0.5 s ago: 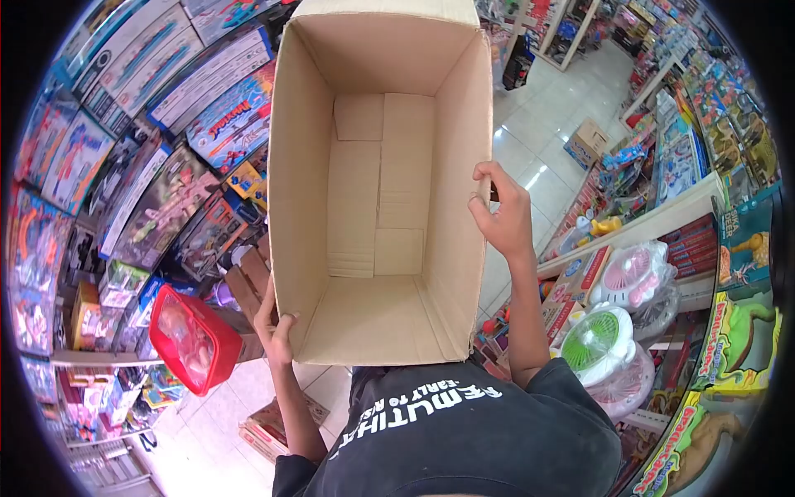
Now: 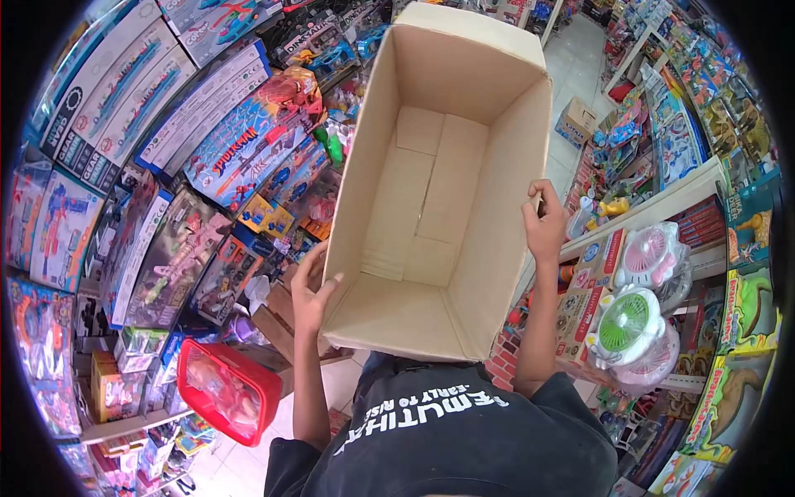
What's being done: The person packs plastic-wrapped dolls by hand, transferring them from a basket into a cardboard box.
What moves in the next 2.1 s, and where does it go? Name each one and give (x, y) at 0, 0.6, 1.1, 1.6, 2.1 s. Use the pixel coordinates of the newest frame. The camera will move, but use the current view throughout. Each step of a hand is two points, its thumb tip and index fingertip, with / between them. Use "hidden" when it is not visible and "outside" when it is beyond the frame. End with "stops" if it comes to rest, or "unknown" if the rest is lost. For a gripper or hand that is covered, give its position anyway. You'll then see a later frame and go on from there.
large open cardboard box: (432, 186) (452, 154) (445, 124) (444, 109) (440, 107)
left hand: (340, 278)/(328, 244) (367, 177)/(363, 156) (368, 143)/(360, 131) (343, 127)/(343, 123) (336, 123)/(339, 122)
right hand: (530, 206)/(534, 198) (537, 173)/(540, 170) (514, 118)/(514, 115) (502, 111)/(503, 112) (501, 117)/(502, 113)

